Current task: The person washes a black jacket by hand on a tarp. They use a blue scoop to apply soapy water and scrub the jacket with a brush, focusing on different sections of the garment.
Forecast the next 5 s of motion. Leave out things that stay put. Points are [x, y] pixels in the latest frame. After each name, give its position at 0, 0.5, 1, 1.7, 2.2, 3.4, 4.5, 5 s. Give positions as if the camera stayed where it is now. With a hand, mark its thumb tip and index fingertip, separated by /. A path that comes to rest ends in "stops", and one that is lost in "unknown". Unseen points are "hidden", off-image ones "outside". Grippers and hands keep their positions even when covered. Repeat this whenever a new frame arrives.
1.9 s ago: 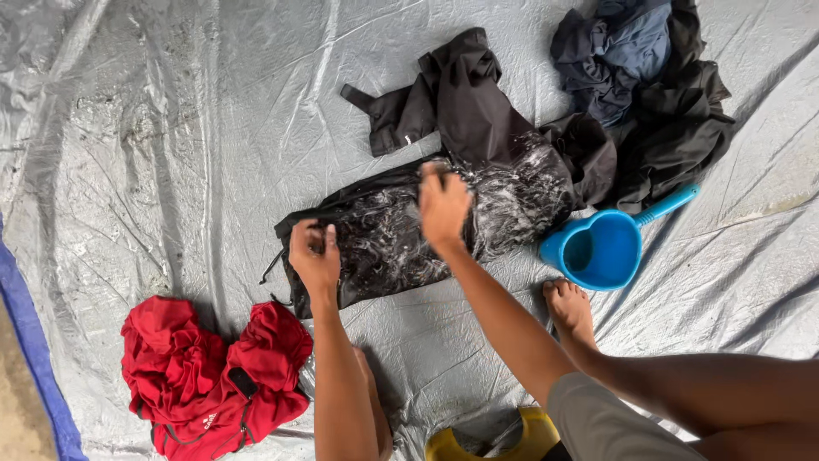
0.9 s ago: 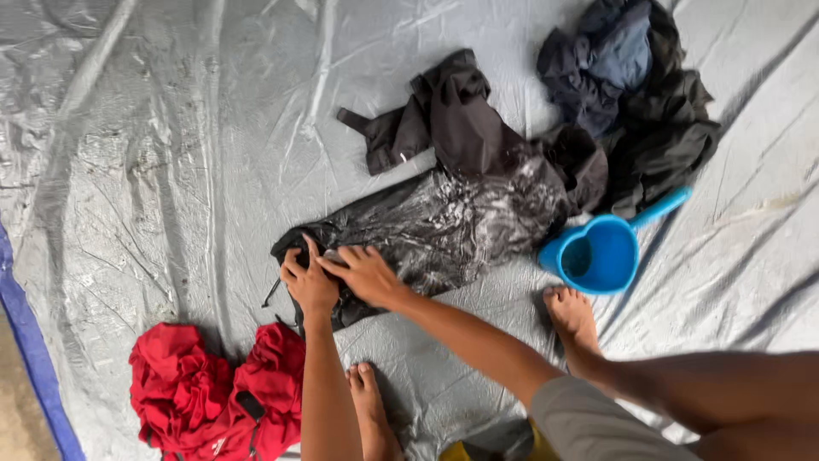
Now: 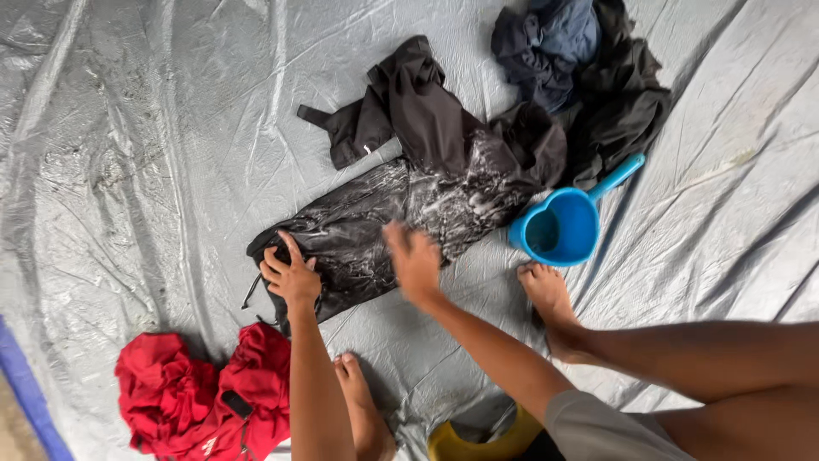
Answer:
black jacket: [412, 195] [411, 198] [411, 202] [390, 212] [389, 210] [384, 219] [382, 216] [391, 202]
small scrub brush: [402, 238] [400, 245] [425, 225] [422, 214] [467, 168] [441, 254] [434, 99] [458, 171]
left hand: [311, 259]/[278, 232] [312, 257]/[279, 231] [417, 282]/[400, 231] [331, 290]/[321, 261] [404, 262]/[371, 218] [388, 295]/[360, 253] [296, 248]/[301, 217] [376, 274]/[316, 240]
right hand: [392, 238]/[391, 243] [397, 245]/[388, 251] [420, 226]/[418, 200] [404, 227]/[402, 195] [450, 181]/[449, 164] [445, 274]/[425, 227] [458, 121]/[434, 104] [465, 186]/[441, 135]

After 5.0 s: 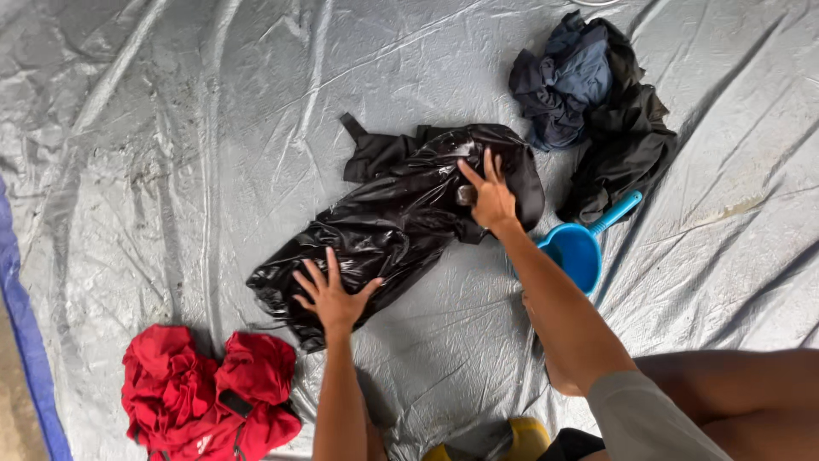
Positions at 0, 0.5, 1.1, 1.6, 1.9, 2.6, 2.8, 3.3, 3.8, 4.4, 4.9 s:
black jacket: [403, 220] [398, 212] [388, 211] [387, 215] [388, 212] [402, 217] [400, 222] [403, 230] stops
small scrub brush: [468, 195] [463, 248] [438, 195] [442, 142] [457, 218] [470, 181] [464, 255] [433, 218] [440, 206] [421, 227] [449, 202]
left hand: [384, 288]/[330, 252] [428, 281]/[415, 233] [382, 253]/[398, 221] [374, 258]/[375, 223] [418, 245]/[391, 230] [386, 280]/[371, 241] [356, 273]/[363, 238] [439, 290]/[411, 270] [410, 256]/[400, 248] [412, 268]/[386, 257] [418, 228]/[423, 251]
right hand: [474, 209]/[454, 161] [447, 248]/[486, 231] [431, 221]/[446, 205] [417, 172]/[440, 165] [416, 235]/[471, 185] [474, 228]/[475, 211] [466, 287]/[477, 281] [432, 233]/[434, 208] [448, 227]/[442, 199] [413, 243]/[419, 225] [432, 214]/[436, 202]

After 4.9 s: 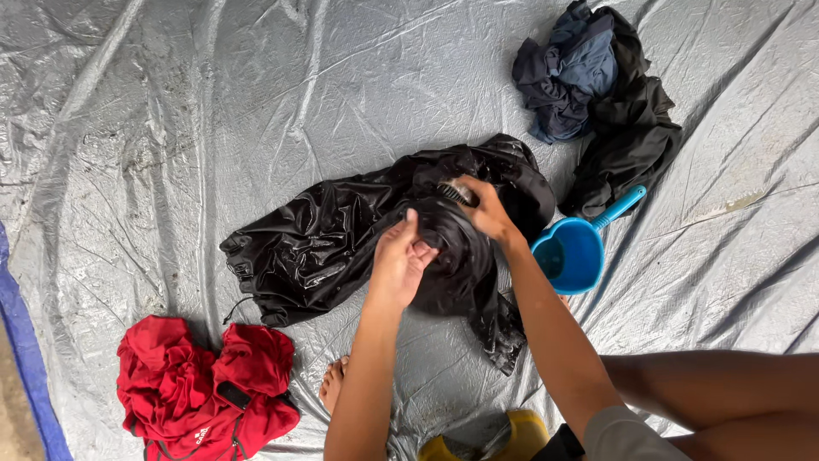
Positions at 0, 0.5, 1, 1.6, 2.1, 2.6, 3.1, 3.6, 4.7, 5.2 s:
black jacket: [407, 220] [412, 231] [411, 227] [422, 225] [418, 225] [420, 226] [427, 226] [419, 234] [430, 242] [416, 233]
small scrub brush: [456, 193] [452, 224] [450, 248] [465, 176] [448, 205] [449, 219] [442, 173] [485, 203] [391, 239] [394, 220]
blue plastic scoop: [567, 256] [567, 256] [567, 256] [567, 256] [567, 256] [567, 256] [567, 256] [567, 256] [411, 211] [397, 219]
left hand: [425, 219]/[429, 243] [406, 249]/[392, 236] [389, 264]/[349, 216] [369, 278]/[312, 222] [374, 281]/[300, 250] [344, 280]/[290, 263] [324, 268]/[269, 232] [328, 268]/[288, 248] [330, 268]/[291, 252] [314, 242]/[285, 228]
right hand: [438, 205]/[442, 193] [425, 310]/[436, 282] [454, 272]/[455, 251] [459, 186]/[469, 165] [458, 220]/[451, 191] [463, 228]/[449, 192] [453, 188]/[439, 143] [479, 224]/[487, 206] [407, 253]/[391, 245] [386, 249]/[398, 216]

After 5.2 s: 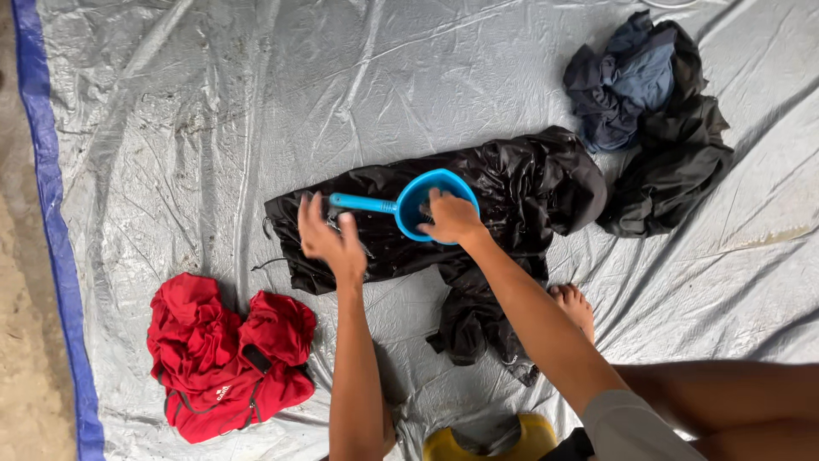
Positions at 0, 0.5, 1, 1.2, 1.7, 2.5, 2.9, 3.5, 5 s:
black jacket: [463, 228] [463, 228] [463, 228] [463, 228] [463, 228] [456, 205] [451, 205] [452, 208] [456, 210]
small scrub brush: [430, 209] [429, 218] [418, 229] [413, 234] [398, 248] [452, 180] [464, 167] [405, 226] [506, 139]
blue plastic scoop: [436, 206] [434, 232] [428, 244] [427, 261] [416, 321] [408, 328] stops
left hand: [352, 218]/[326, 201] [416, 257]/[393, 276] [413, 276]/[400, 295] [409, 300]/[396, 308] [386, 343]/[371, 341] [397, 280]/[365, 206] stops
right hand: [418, 235]/[433, 205] [432, 254]/[424, 240] [425, 257]/[417, 252] [413, 255]/[412, 259] [408, 278]/[389, 249] [431, 207]/[433, 188] [439, 183]/[443, 165] [408, 234]/[394, 220] [488, 145]/[490, 128]

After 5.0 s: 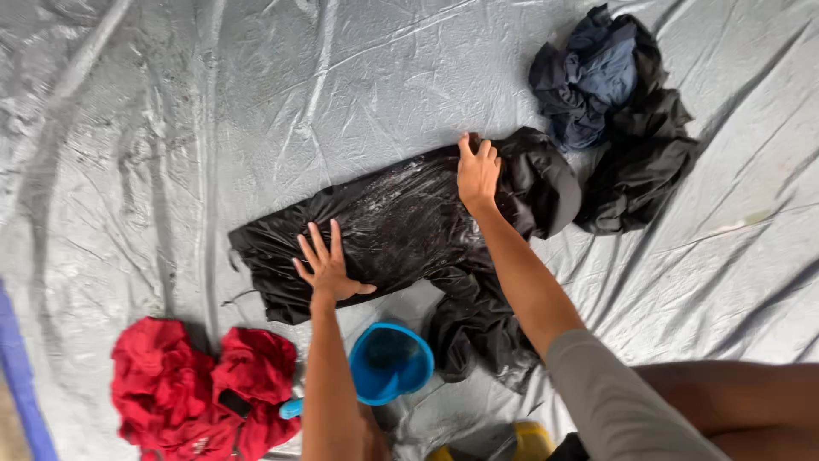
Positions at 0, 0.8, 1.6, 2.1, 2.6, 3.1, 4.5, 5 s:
black jacket: [429, 230] [424, 230] [433, 221] [435, 222] [433, 233] [434, 230] [451, 232] [469, 220]
small scrub brush: [475, 145] [437, 211] [326, 257] [317, 205] [402, 162] [419, 179] [409, 192] [442, 160]
left hand: [377, 295]/[332, 223] [374, 295]/[332, 222] [370, 299]/[295, 256] [374, 300]/[298, 259] [373, 301]/[297, 256] [374, 302]/[298, 254] [329, 274]/[324, 273] [287, 266]/[273, 251]
right hand: [456, 152]/[457, 135] [433, 226]/[430, 210] [329, 274]/[315, 269] [308, 223]/[312, 217] [369, 170]/[376, 153] [385, 193]/[389, 177] [404, 198]/[408, 170] [433, 167]/[444, 143]

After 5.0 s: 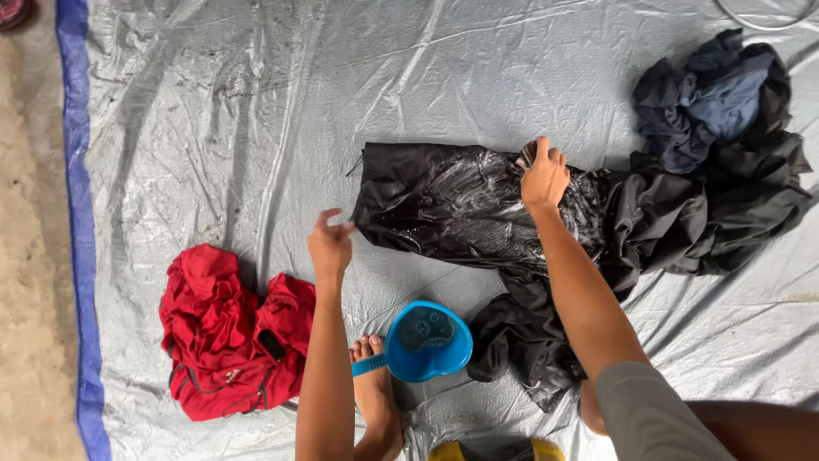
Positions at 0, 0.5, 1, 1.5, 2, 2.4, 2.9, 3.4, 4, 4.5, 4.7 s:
small scrub brush: [530, 156] [448, 212] [416, 181] [387, 178] [359, 178] [377, 145] [393, 160] [375, 175] [400, 238] [393, 202] [376, 265]
left hand: [355, 226]/[345, 208] [427, 269]/[421, 250] [439, 295]/[412, 251] [418, 283]/[417, 251] [403, 284]/[417, 258] [400, 279]/[417, 252] [378, 228]/[373, 199] [389, 252]/[375, 201] [363, 238]/[381, 199] [354, 227]/[384, 197] [346, 226]/[383, 196]
right hand: [518, 161]/[538, 139] [441, 231]/[436, 198] [409, 204]/[400, 186] [377, 201]/[357, 184] [354, 203]/[329, 187] [368, 159]/[351, 135] [388, 169]/[389, 147] [379, 180]/[378, 162] [392, 244]/[375, 229] [380, 221]/[382, 211] [371, 276]/[366, 269]

